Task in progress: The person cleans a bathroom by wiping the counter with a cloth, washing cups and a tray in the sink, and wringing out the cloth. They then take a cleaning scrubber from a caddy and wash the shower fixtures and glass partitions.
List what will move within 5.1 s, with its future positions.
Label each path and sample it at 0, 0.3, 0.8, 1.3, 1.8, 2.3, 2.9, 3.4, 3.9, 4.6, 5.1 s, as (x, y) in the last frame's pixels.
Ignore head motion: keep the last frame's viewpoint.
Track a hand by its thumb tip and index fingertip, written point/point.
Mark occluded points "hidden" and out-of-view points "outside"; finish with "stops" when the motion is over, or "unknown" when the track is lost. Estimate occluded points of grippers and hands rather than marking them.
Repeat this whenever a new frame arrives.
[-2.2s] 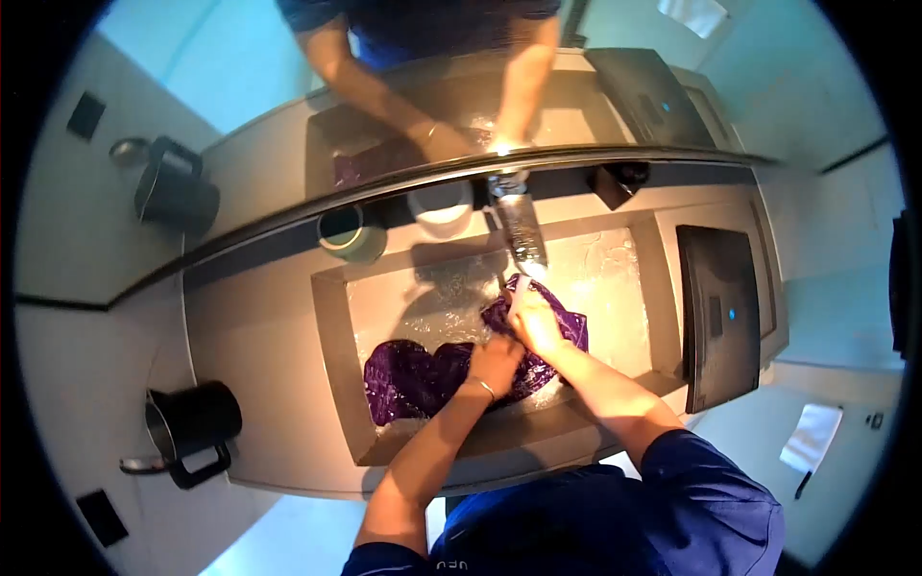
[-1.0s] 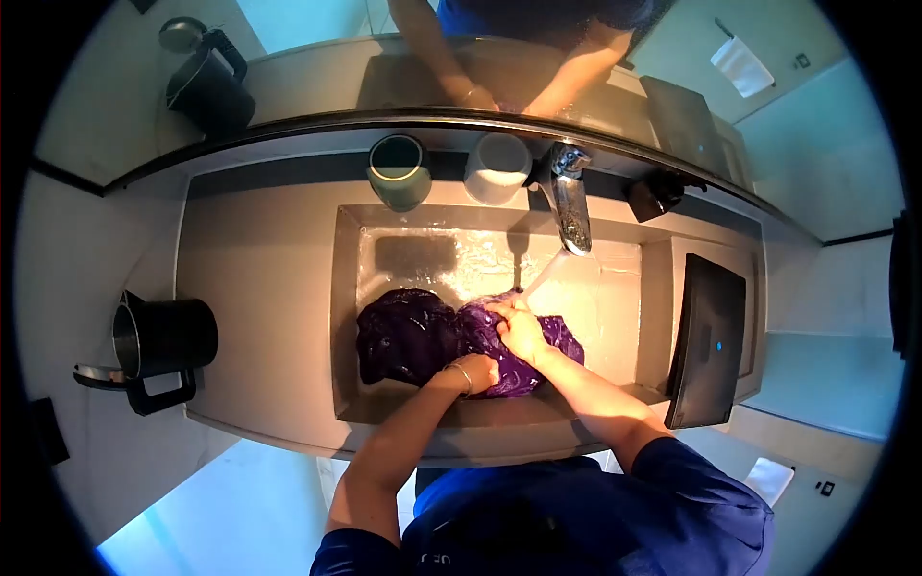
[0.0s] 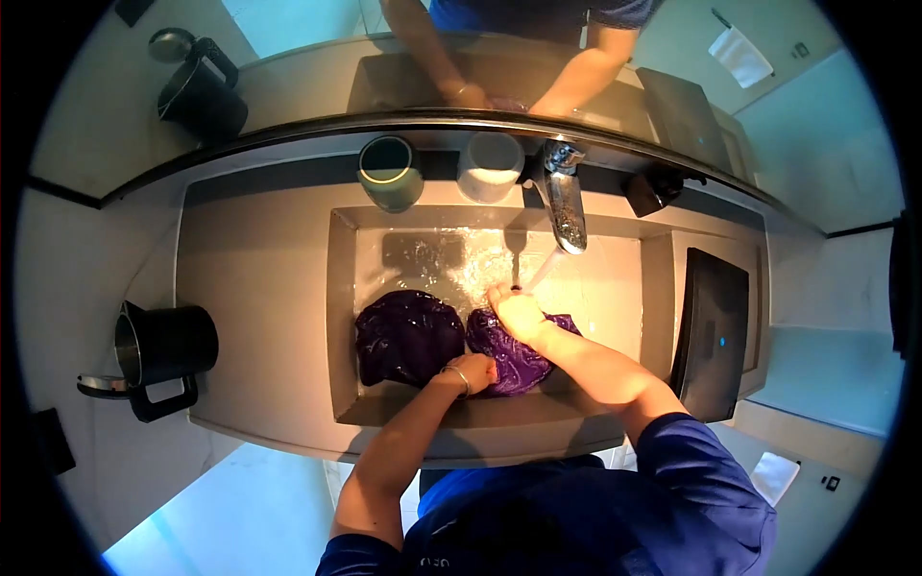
purple cloth: (468, 341) (471, 340) (468, 339) (485, 356) (483, 297) (498, 296) (660, 290) (572, 266) (559, 274) (593, 338) (604, 361)
left hand: (493, 380)/(492, 379) (491, 375)/(491, 376) (493, 377)/(490, 376) (416, 338)/(421, 322) (462, 372)/(449, 369) (480, 319)/(475, 301) (501, 314)/(489, 317) (538, 252)/(556, 256) (533, 251)/(563, 245) (594, 396)/(597, 357) (515, 337)/(508, 314)
right hand: (505, 312)/(499, 300) (509, 316)/(510, 305) (502, 318)/(506, 303) (614, 306)/(613, 311) (500, 274)/(498, 259) (525, 333)/(528, 292) (740, 327)/(739, 286) (634, 239)/(633, 224) (593, 240)/(612, 194) (589, 275)/(584, 280) (614, 353)/(618, 338)

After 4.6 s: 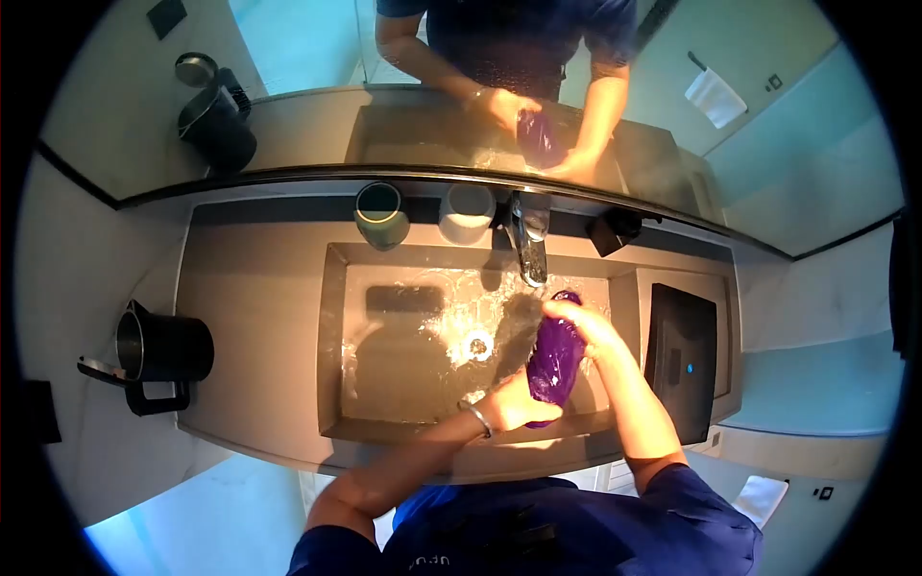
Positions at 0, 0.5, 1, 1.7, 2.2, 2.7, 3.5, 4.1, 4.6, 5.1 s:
purple cloth: (555, 360) (562, 377) (550, 360) (528, 368) (467, 390) (500, 367) (413, 398) (370, 380) (362, 339) (360, 338)
left hand: (557, 412)/(559, 379) (488, 367)/(482, 347) (539, 340)/(551, 339) (581, 414)/(578, 410) (531, 404)/(534, 398) (473, 391)/(450, 366) (386, 427)/(406, 430) (344, 395)/(361, 395) (342, 314)/(359, 316) (336, 313)/(356, 315)
right hand: (549, 304)/(546, 310) (572, 370)/(575, 356) (568, 421)/(569, 409) (482, 352)/(502, 361) (431, 372)/(442, 374) (544, 314)/(530, 314) (430, 309)/(429, 308) (376, 321)/(371, 319) (354, 286)/(356, 270) (356, 280)/(352, 265)

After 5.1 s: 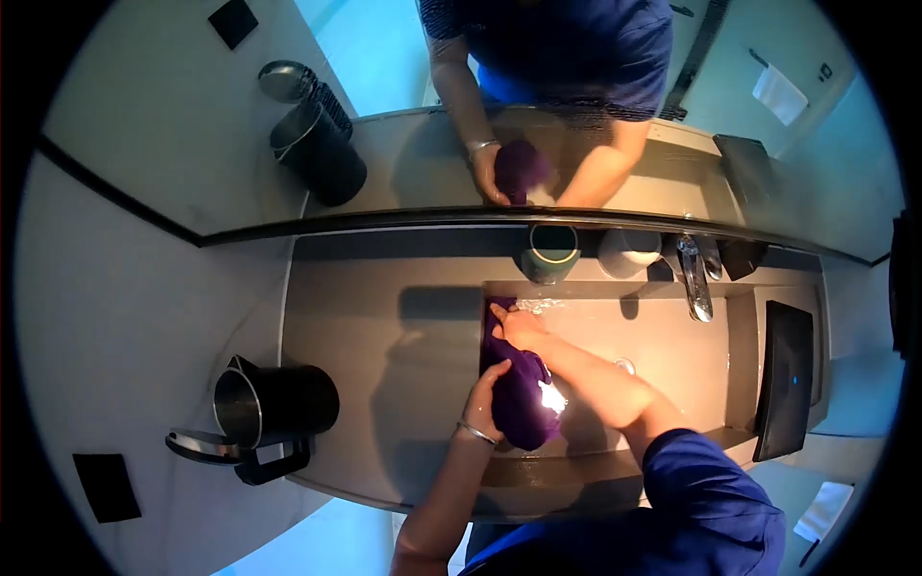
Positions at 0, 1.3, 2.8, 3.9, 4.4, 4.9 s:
purple cloth: (520, 382) (724, 361) (721, 435) (671, 464) (571, 469) (537, 475)
left hand: (513, 362)/(534, 362) (745, 354)/(745, 367) (750, 429)/(747, 436) (700, 459)/(672, 456) (592, 489)/(574, 471) (538, 491)/(539, 478)
right hand: (499, 317)/(492, 300) (739, 318)/(743, 311) (734, 396)/(729, 401) (659, 439)/(662, 438) (544, 433)/(533, 424) (508, 460)/(494, 452)

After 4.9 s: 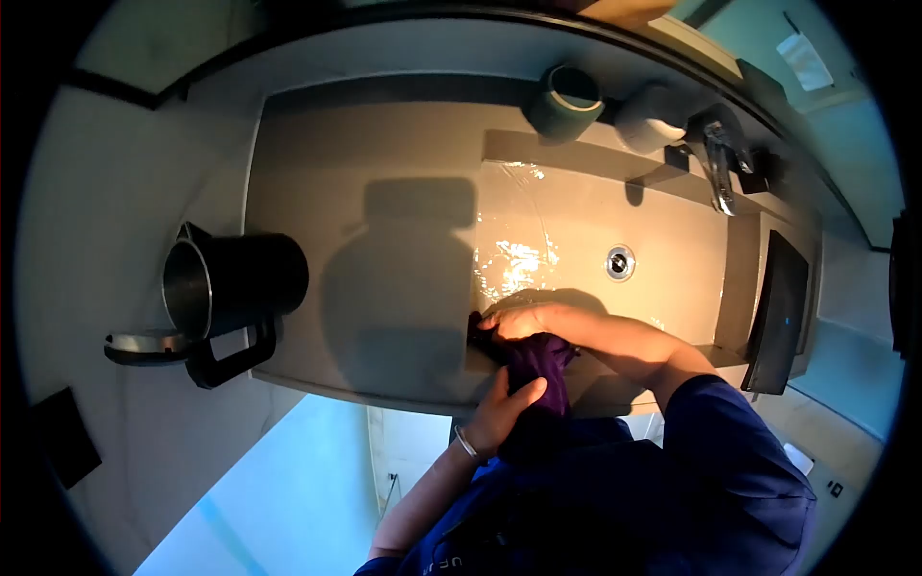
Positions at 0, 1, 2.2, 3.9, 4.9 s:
purple cloth: (533, 363) (687, 354) (650, 438) (582, 300) hidden
left hand: (542, 382)/(539, 366) (553, 264)/(603, 262) (643, 423)/(653, 440) (646, 311)/(643, 304) unknown
right hand: (497, 344)/(481, 335) (717, 389)/(690, 307) (676, 490)/(664, 482) (566, 289)/(568, 286) unknown

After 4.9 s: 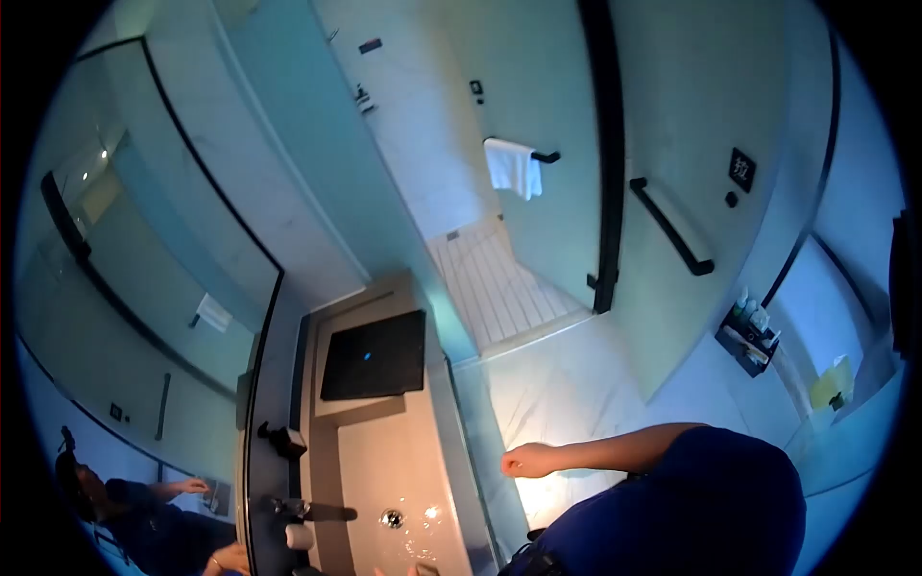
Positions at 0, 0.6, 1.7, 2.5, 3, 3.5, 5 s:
fluffy T-shaped scrubber with black handle: (742, 347) (742, 347) (742, 347) (742, 347) (742, 347) (742, 347) (723, 314)
green spray bottle with white trigger: (739, 307) (739, 307) (739, 307) (739, 307) (739, 307) (739, 307) (776, 257)

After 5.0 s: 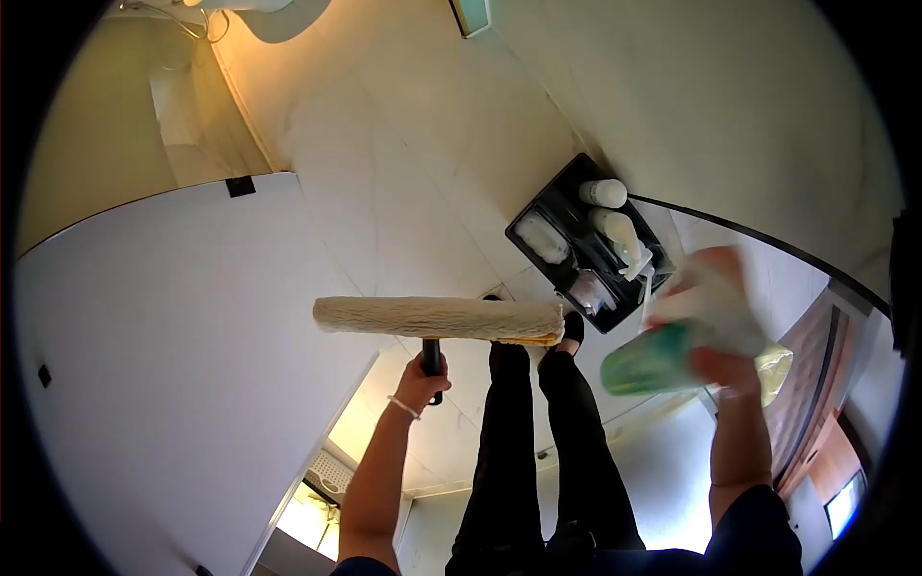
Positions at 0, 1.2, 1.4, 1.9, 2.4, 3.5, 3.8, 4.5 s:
fluffy T-shaped scrubber with black handle: (436, 323) (407, 325) (405, 326) (399, 340) (395, 509) (249, 551) (190, 490) (101, 299)
green spray bottle with white trigger: (677, 350) (495, 378) (486, 362) (542, 209) (572, 236) hidden hidden hidden
left hand: (446, 382)/(441, 369) (424, 366)/(418, 354) (422, 369)/(416, 355) (417, 382)/(412, 373) (427, 539)/(418, 532) (266, 567)/(266, 558) (212, 510)/(215, 500) (119, 342)/(124, 338)
right hand: (691, 367)/(675, 289) (497, 387)/(488, 361) (483, 377)/(475, 348) (545, 222)/(531, 195) (579, 345)/(582, 336) (274, 574)/(278, 572) (202, 509)/(204, 506) (99, 328)/(102, 325)

